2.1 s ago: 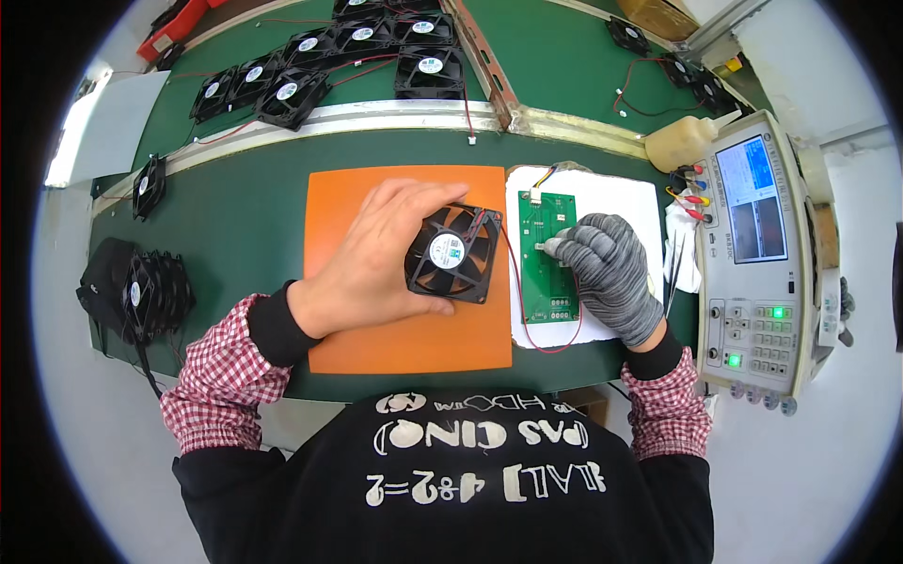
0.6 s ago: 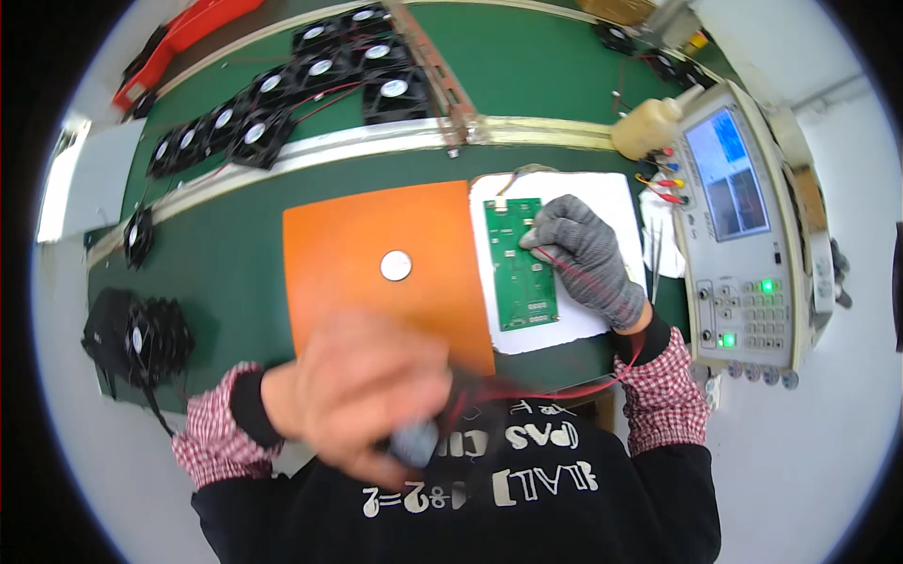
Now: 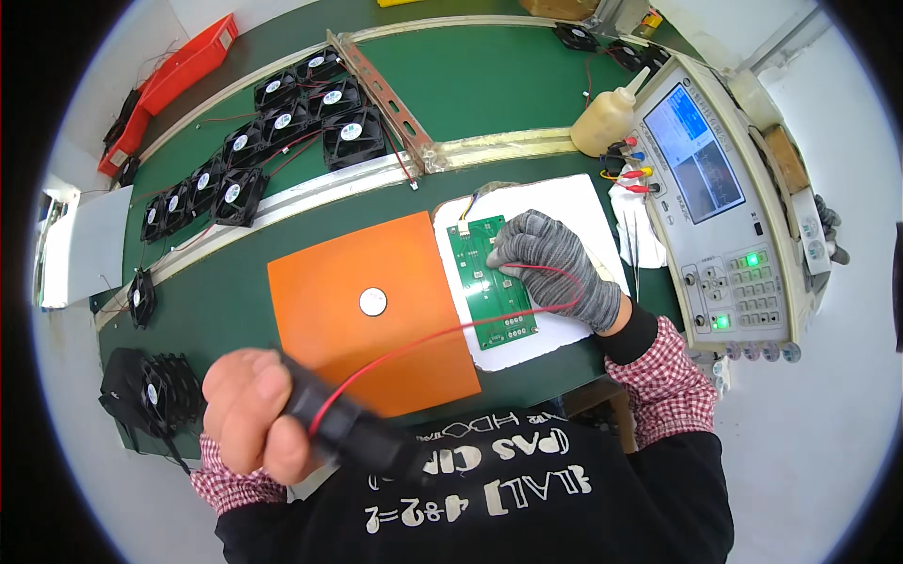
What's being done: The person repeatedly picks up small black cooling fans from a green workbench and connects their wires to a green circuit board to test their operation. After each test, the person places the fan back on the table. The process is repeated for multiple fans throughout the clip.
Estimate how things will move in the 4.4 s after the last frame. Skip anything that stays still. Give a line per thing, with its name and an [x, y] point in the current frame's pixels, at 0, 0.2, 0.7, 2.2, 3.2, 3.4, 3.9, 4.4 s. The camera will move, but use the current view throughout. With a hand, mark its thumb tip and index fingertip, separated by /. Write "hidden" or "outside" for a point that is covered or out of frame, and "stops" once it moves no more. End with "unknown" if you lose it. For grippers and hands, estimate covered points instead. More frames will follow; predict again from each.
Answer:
black cooling fan: [346, 423] [481, 110] [618, 48] stops
black cooling fan: [353, 137] [372, 164] [464, 292] [267, 413] [575, 48] stops
black cooling fan: [240, 196] [240, 196] [240, 196] [240, 196] [417, 369] [295, 286] [392, 312] [390, 314]
left hand: [369, 406]/[286, 375] [470, 181]/[427, 83] [411, 335]/[418, 336] [264, 441]/[397, 423] [442, 392]/[464, 310] [335, 298]/[307, 214] [421, 365]/[406, 256] [416, 354]/[406, 260]
right hand: [502, 271]/[497, 261] [512, 262]/[507, 252] [499, 293]/[491, 243] [506, 270]/[508, 257] [481, 320]/[441, 293] [532, 273]/[512, 252] [510, 264]/[510, 252] [508, 270]/[507, 254]

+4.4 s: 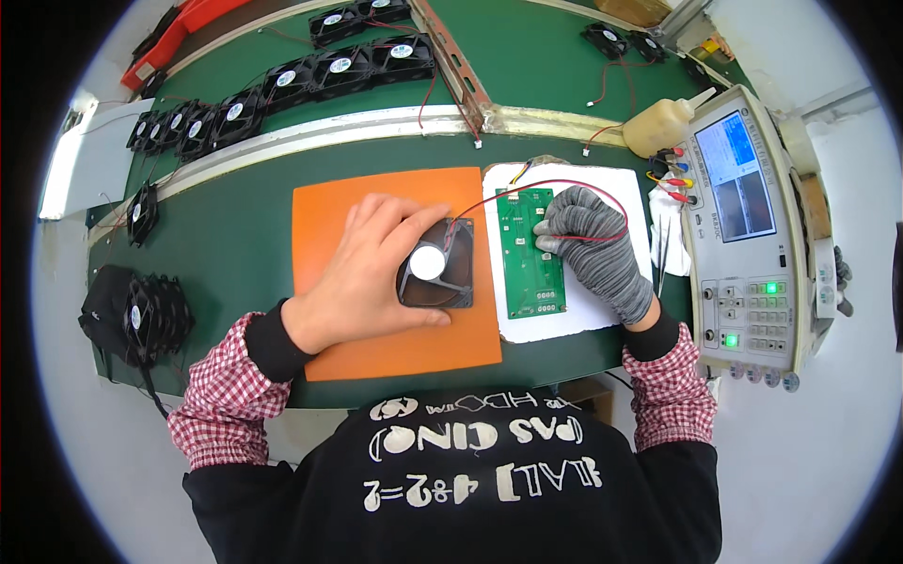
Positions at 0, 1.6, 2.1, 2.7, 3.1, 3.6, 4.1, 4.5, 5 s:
black cooling fan: [435, 264] [695, 66] stops
black cooling fan: [402, 58] [320, 145] [426, 241] [404, 367] [364, 400] [650, 51] stops
black cooling fan: [343, 70] [343, 70] [343, 70] [343, 70] [343, 70] [402, 81] [360, 172] [432, 255] [432, 256]
left hand: [436, 316]/[447, 215] [346, 243]/[388, 215] [383, 247]/[410, 192] [404, 400]/[431, 290] [380, 362]/[330, 292] [401, 110]/[405, 42] [353, 211]/[376, 137] [428, 310]/[433, 200] [432, 316]/[441, 206]
right hand: [539, 246]/[541, 231] [567, 248]/[554, 230] [540, 246]/[541, 233] [539, 249]/[539, 233] [535, 249]/[542, 236] [558, 219]/[568, 198] [569, 254]/[558, 232] [542, 234]/[544, 221] [538, 245]/[543, 234]

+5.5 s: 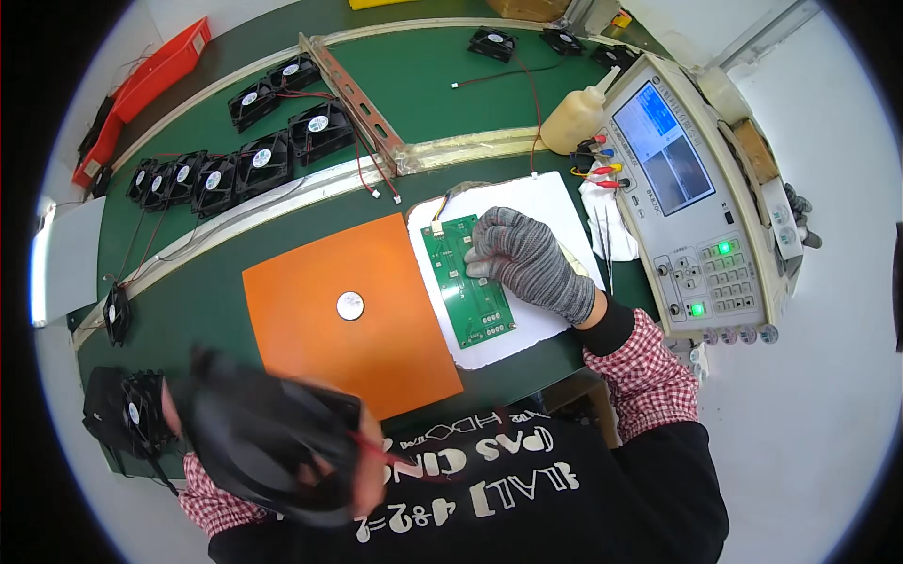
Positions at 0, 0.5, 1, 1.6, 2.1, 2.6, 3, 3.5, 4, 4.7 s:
black cooling fan: [271, 440] [429, 327] [573, 48] stops
black cooling fan: [320, 131] [320, 131] [383, 132] [311, 281] [367, 315] [367, 440] [330, 416] [410, 154] [533, 42] [533, 42]
black cooling fan: [264, 164] [264, 164] [264, 164] [264, 164] [264, 164] [264, 164] [264, 164] [315, 216] [424, 317] [355, 298]
left hand: [310, 505]/[364, 475] [408, 318]/[394, 223] [371, 172]/[362, 98] [272, 250]/[280, 229] [378, 346]/[338, 255] [373, 467]/[342, 387] [314, 453]/[284, 381] [402, 227]/[345, 88] [415, 326]/[466, 283] [310, 285]/[347, 247]
right hand: [471, 275]/[482, 260] [471, 274]/[480, 262] [472, 263]/[470, 221] [483, 286]/[472, 271] [484, 262]/[465, 239] [483, 264]/[471, 249] [475, 272]/[473, 263] [472, 268]/[470, 257] [469, 284]/[456, 210] [479, 263]/[476, 249]

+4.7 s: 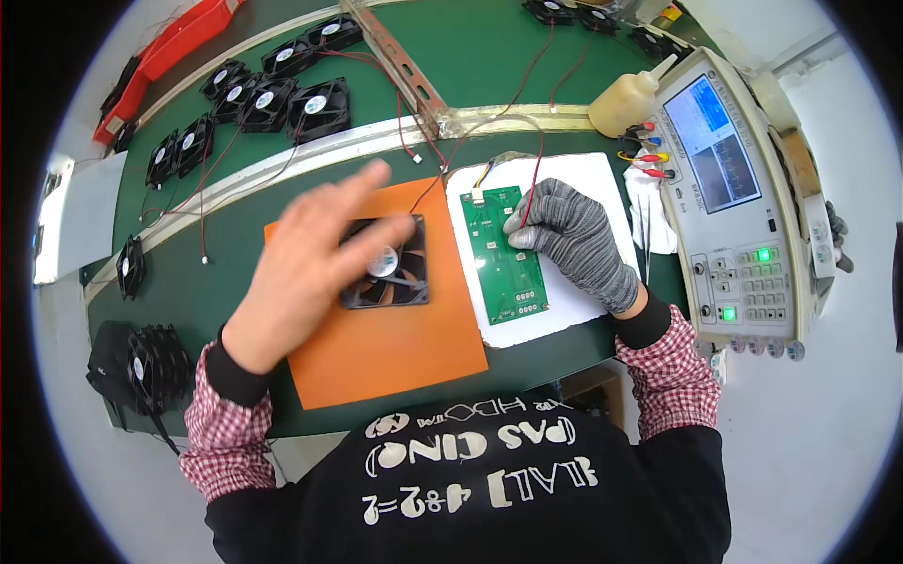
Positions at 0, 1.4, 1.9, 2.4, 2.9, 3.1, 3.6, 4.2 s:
black cooling fan: [384, 262] [353, 430] [497, 7] stops
black cooling fan: [319, 110] [319, 110] [355, 97] [144, 130] [402, 279] [407, 279] [283, 475] [342, 363]
left hand: [336, 245]/[381, 208] [378, 382]/[247, 302] [354, 119]/[364, 54] [173, 112]/[144, 108] [409, 306]/[387, 212] [423, 341]/[394, 212] [278, 377]/[269, 363] [370, 356]/[229, 251]
right hand: [517, 238]/[515, 223] [508, 248]/[504, 235] [518, 228]/[521, 188] [522, 371]/[512, 371] [521, 239]/[506, 225] [519, 241]/[506, 226] [510, 245]/[508, 235] [508, 244]/[507, 235]

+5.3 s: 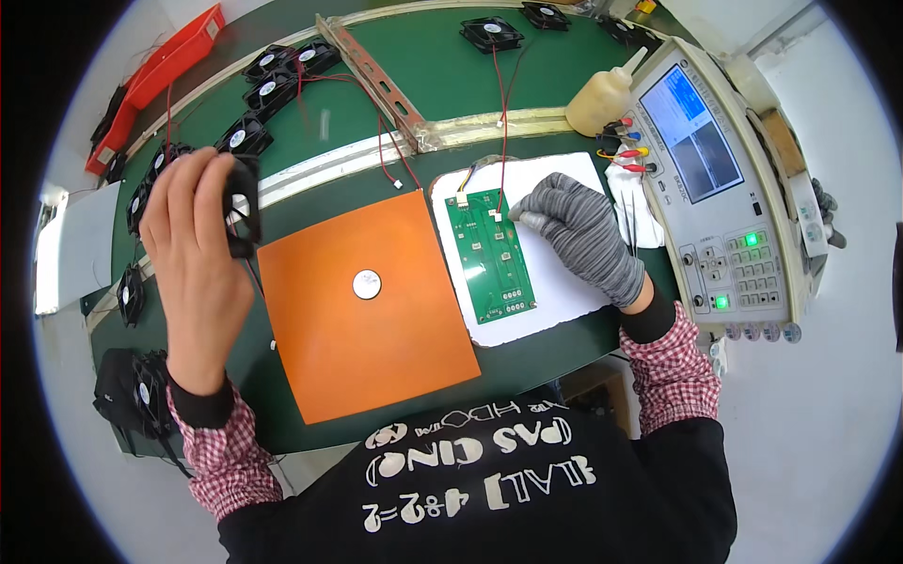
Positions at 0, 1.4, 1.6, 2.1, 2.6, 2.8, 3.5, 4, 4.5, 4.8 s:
black cooling fan: [233, 207] [371, 297] [366, 442] [365, 363] [473, 48] [480, 15] stops
black cooling fan: [313, 58] [313, 58] [313, 58] [313, 58] [313, 58] [310, 62] [412, 174] [332, 273] [380, 299] [367, 329]
left hand: [231, 230]/[243, 173] [383, 327]/[371, 234] [363, 425]/[315, 351] [385, 392]/[268, 341] [437, 89]/[446, 52] [348, 62]/[326, 57] [409, 237]/[401, 217] [310, 265]/[302, 249] [397, 348]/[385, 247] [383, 354]/[355, 315]
right hand: [528, 223]/[517, 210] [491, 247]/[485, 238] [494, 244]/[486, 238] [488, 251]/[482, 241] [498, 227]/[496, 192] [517, 200]/[528, 158] [493, 329]/[473, 221] [509, 233]/[501, 222] [507, 242]/[483, 235] [510, 240]/[495, 230]

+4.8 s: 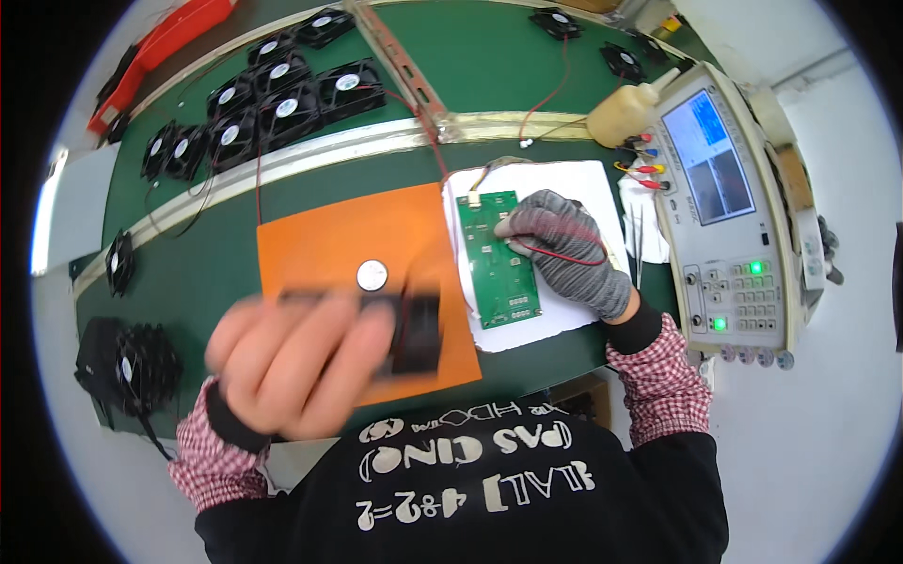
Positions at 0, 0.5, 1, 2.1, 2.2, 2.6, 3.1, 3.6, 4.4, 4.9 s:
black cooling fan: [378, 333] [310, 475] [545, 11] stops
black cooling fan: [350, 87] [350, 87] [344, 95] [262, 213] [300, 225] [385, 286] [405, 356] [261, 458] [522, 10] [522, 10]
black cooling fan: [289, 113] [289, 113] [289, 113] [289, 113] [289, 113] [289, 113] [289, 113] [289, 113] [441, 183] [248, 200]
left hand: [383, 354]/[364, 316] [281, 435]/[196, 411] [348, 110]/[346, 40] [234, 192]/[216, 160] [295, 217]/[266, 176] [396, 342]/[382, 230] [384, 375]/[362, 337] [291, 481]/[349, 468] [417, 223]/[461, 168] [236, 227]/[268, 181]
right hand: [517, 243]/[504, 231] [509, 251]/[500, 244] [525, 217]/[525, 180] [524, 230]/[519, 216] [521, 227]/[514, 217] [506, 238]/[510, 229] [501, 252]/[504, 237] [499, 251]/[504, 240] [522, 238]/[540, 179] [526, 237]/[517, 229]

